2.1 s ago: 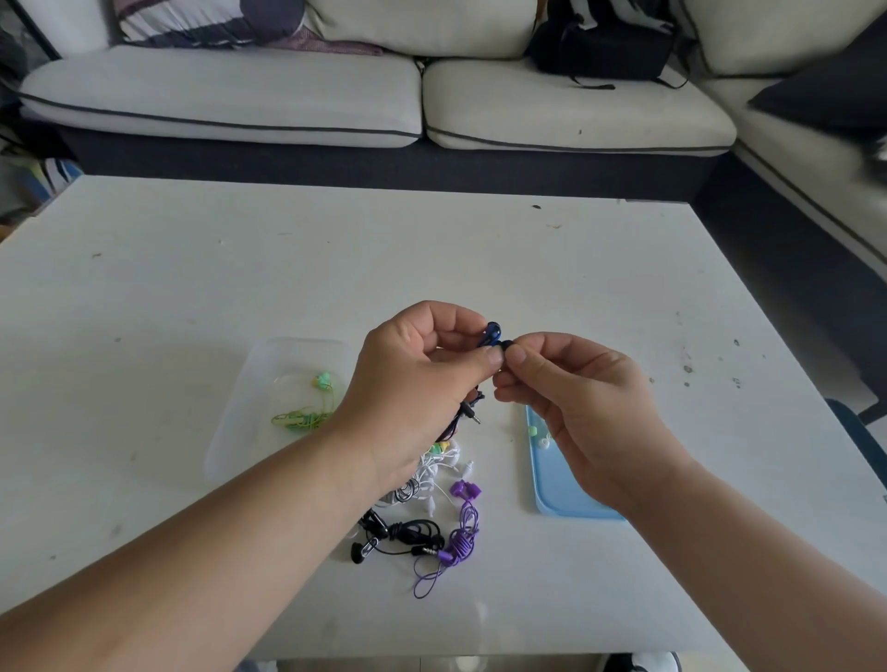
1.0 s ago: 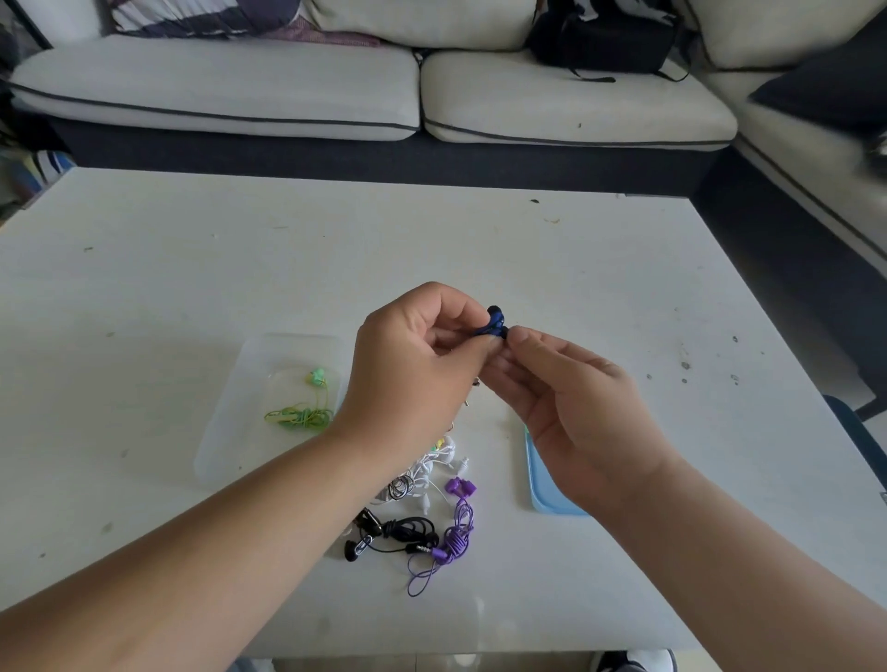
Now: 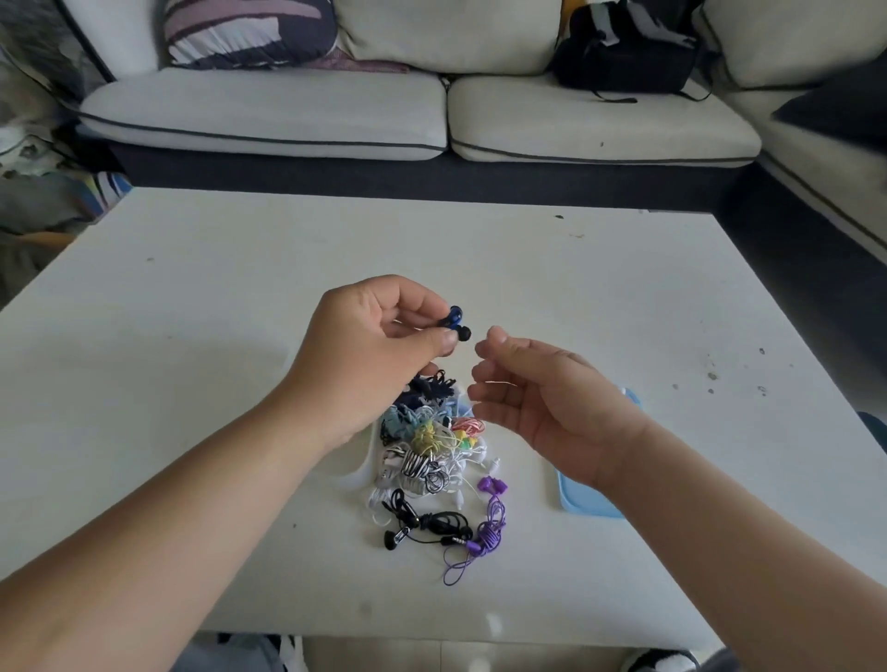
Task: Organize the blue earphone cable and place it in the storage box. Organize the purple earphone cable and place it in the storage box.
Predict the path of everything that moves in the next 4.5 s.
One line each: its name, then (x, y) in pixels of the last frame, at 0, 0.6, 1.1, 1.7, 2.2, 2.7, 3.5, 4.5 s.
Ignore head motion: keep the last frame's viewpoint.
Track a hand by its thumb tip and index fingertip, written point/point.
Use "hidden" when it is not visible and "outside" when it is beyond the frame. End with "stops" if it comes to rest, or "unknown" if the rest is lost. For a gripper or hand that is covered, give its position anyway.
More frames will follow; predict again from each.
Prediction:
dark blue earphones: (450, 328) (317, 459) (296, 443) stops
purple earphones: (485, 528) (485, 528) (499, 492) (517, 443) (510, 423) (536, 401) (514, 385) (571, 445)
left hand: (449, 340)/(444, 319) (334, 415)/(353, 415) (524, 543)/(515, 515) (530, 433)/(567, 436) (547, 373)/(551, 404) (536, 381)/(550, 383) (517, 373)/(533, 368) (589, 415)/(605, 413)
right hand: (486, 342)/(476, 355) (425, 387)/(423, 399) (523, 477)/(500, 495) (593, 481)/(558, 433) (574, 407)/(544, 405) (576, 403)/(559, 401) (535, 397)/(519, 396) (670, 442)/(668, 455)

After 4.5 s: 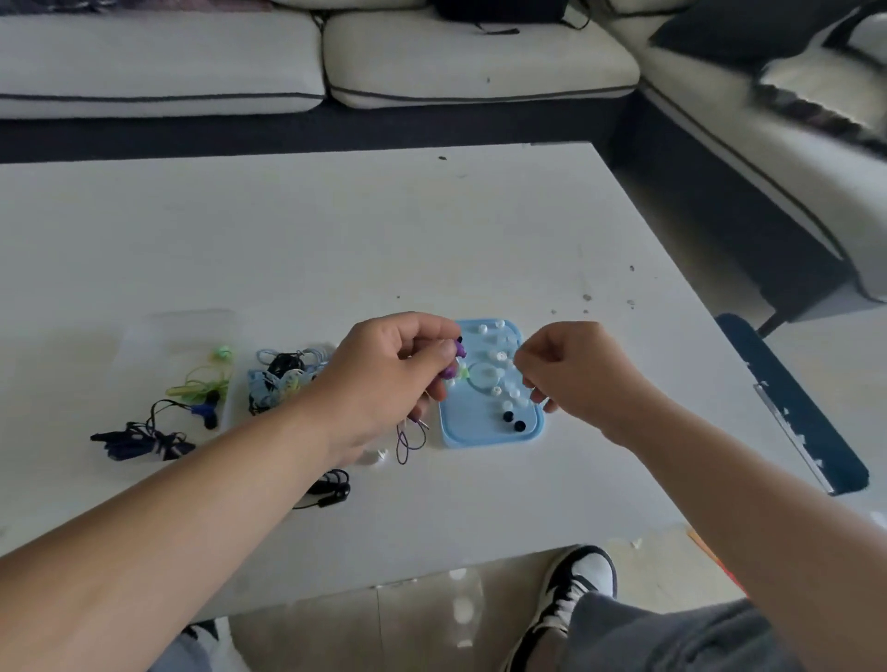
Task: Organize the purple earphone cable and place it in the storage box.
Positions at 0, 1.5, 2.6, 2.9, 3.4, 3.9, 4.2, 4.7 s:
purple earphones: (437, 381) (390, 347) (386, 361) (387, 361) (395, 363) (398, 358) (398, 354) (383, 358)
left hand: (444, 348)/(460, 344) (392, 316)/(407, 310) (403, 326)/(420, 328) (403, 326)/(420, 328) (406, 325)/(418, 329) (404, 325)/(416, 324) (398, 319)/(408, 315) (396, 316)/(411, 317)
right hand: (534, 363)/(533, 375) (427, 342)/(424, 325) (435, 340)/(426, 330) (433, 341)/(423, 330) (433, 332)/(420, 328) (433, 336)/(425, 335) (432, 331)/(422, 328) (431, 320)/(417, 317)

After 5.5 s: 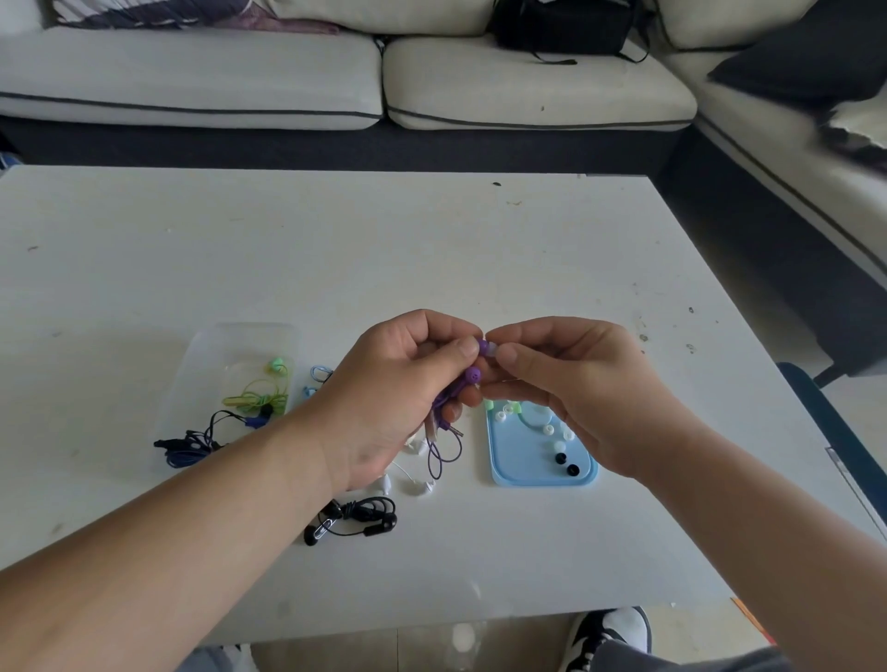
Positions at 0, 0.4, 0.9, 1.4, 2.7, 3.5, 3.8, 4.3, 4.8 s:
purple earphones: (450, 394) (451, 393) (444, 400) (479, 436) (444, 398) (440, 402) (440, 401) (445, 403) (446, 408)
left hand: (467, 349)/(479, 350) (471, 350)/(483, 350) (476, 357)/(485, 352) (520, 412)/(517, 388) (478, 364)/(477, 338) (474, 365)/(474, 341) (475, 363)/(477, 344) (480, 366)/(479, 344) (483, 377)/(485, 352)
right hand: (505, 358)/(488, 349) (508, 359)/(489, 349) (498, 360)/(492, 354) (582, 444)/(575, 455) (510, 382)/(505, 372) (505, 381)/(497, 366) (505, 378)/(494, 366) (515, 374)/(494, 368) (514, 384)/(498, 377)

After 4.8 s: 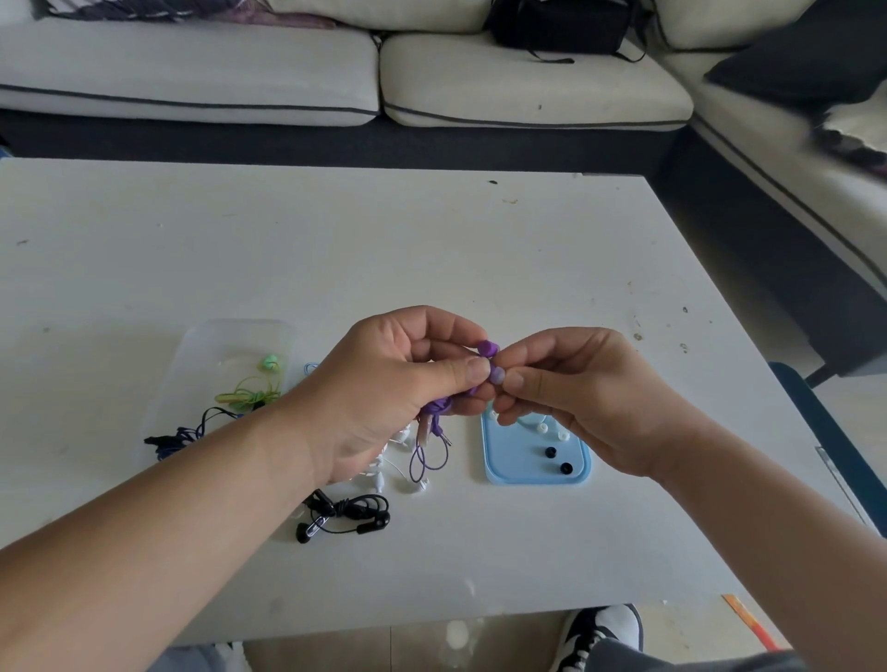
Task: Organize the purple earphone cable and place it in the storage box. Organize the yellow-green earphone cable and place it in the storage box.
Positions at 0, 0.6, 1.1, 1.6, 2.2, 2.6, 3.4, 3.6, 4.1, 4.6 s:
purple earphones: (439, 406) (437, 394) (432, 398) (420, 393) (425, 393) (370, 385) hidden hidden hidden hidden
yellow-green earphones: hidden hidden hidden hidden hidden hidden (344, 419) (344, 419) (371, 395) (349, 352)
translucent white ear tip: (498, 376) (489, 355) (482, 357) (471, 355) (478, 352) (421, 344) hidden hidden hidden hidden
left hand: (476, 375)/(479, 350) (469, 358)/(469, 331) (464, 363)/(466, 345) (454, 358)/(454, 338) (460, 354)/(455, 331) (408, 342)/(400, 324) (246, 356)/(259, 346) (315, 369)/(330, 353) (372, 401)/(353, 393) (342, 343)/(380, 322)
right hand: (507, 382)/(491, 375) (504, 364)/(489, 355) (495, 370)/(487, 358) (496, 363)/(478, 352) (493, 360)/(480, 364) (457, 360)/(437, 366) (323, 349)/(315, 365) (358, 360)/(347, 377) (427, 404)/(421, 421) (403, 397)/(371, 337)

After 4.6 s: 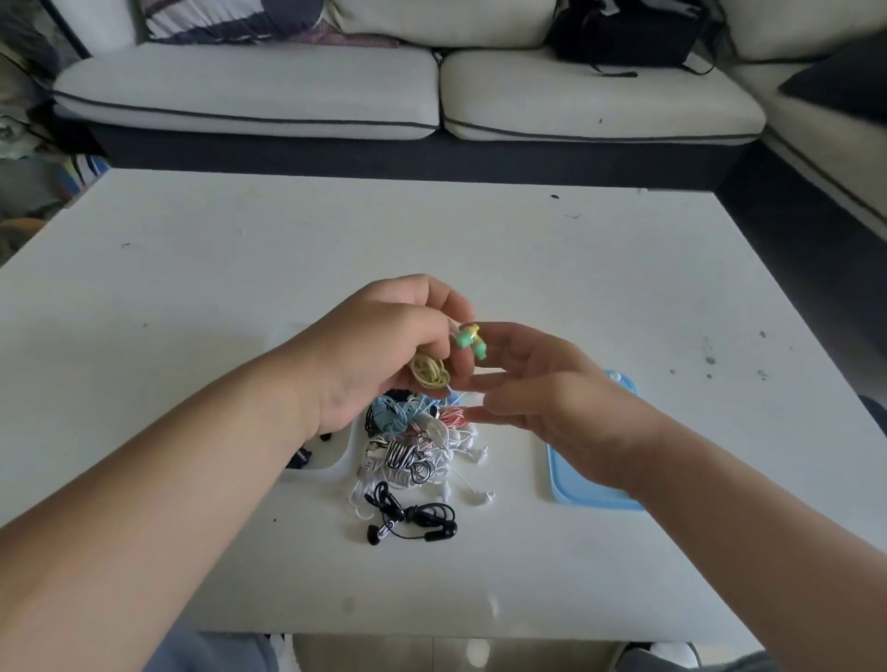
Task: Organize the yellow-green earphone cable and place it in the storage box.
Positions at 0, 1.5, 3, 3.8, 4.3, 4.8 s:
yellow-green earphones: (441, 363) (502, 379) (527, 398) (532, 400) (531, 393) (531, 392)
left hand: (432, 354)/(470, 335) (515, 346)/(519, 336) (525, 383)/(533, 381) (531, 389)/(537, 386) (530, 377)/(538, 370) (529, 376)/(537, 373)
right hand: (489, 410)/(455, 348) (533, 383)/(530, 377) (598, 421)/(578, 425) (615, 433)/(595, 444) (570, 399)/(560, 383) (558, 395)/(553, 378)

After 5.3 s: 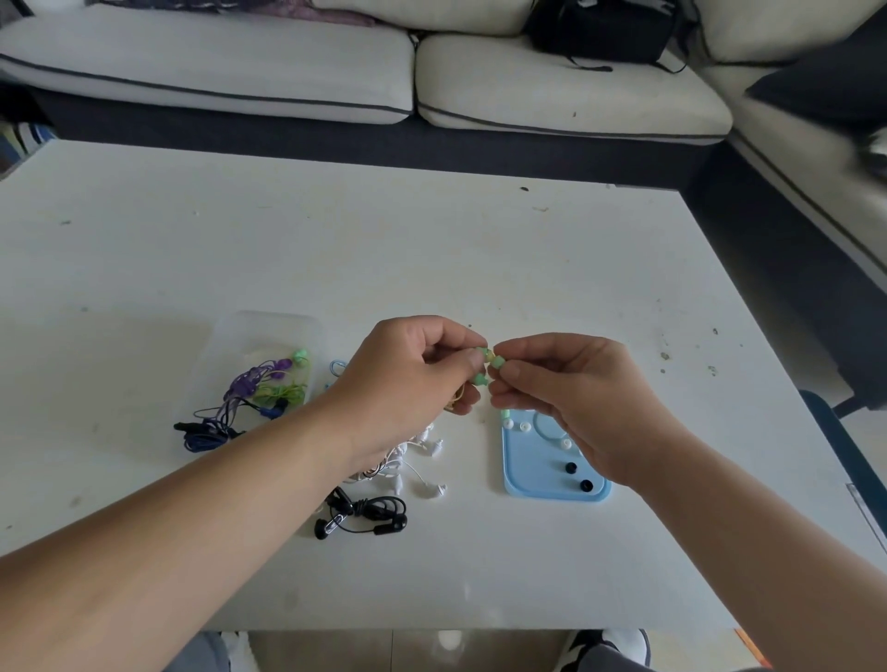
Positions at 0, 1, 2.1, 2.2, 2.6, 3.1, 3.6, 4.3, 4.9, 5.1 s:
yellow-green earphones: (475, 377) (485, 387) (495, 365) (493, 364) (488, 359) (477, 350) (477, 351) (471, 374) (457, 378) (454, 374)
light green ear tip: (498, 362) (513, 364) (514, 334) (512, 335) (504, 331) (489, 326) (487, 329) (489, 346) (474, 339) (469, 334)
left hand: (473, 356)/(483, 354) (488, 363)/(499, 369) (490, 353)/(494, 345) (489, 351)/(492, 344) (483, 341)/(489, 337) (470, 331)/(473, 327) (467, 332)/(473, 329) (478, 363)/(479, 344) (470, 365)/(468, 338) (470, 361)/(465, 334)
right hand: (511, 374)/(501, 358) (525, 373)/(510, 362) (525, 350)/(515, 349) (523, 349)/(513, 348) (515, 348)/(506, 347) (500, 341)/(483, 343) (504, 348)/(494, 345) (517, 357)/(516, 377) (519, 407)/(520, 423) (507, 379)/(502, 391)

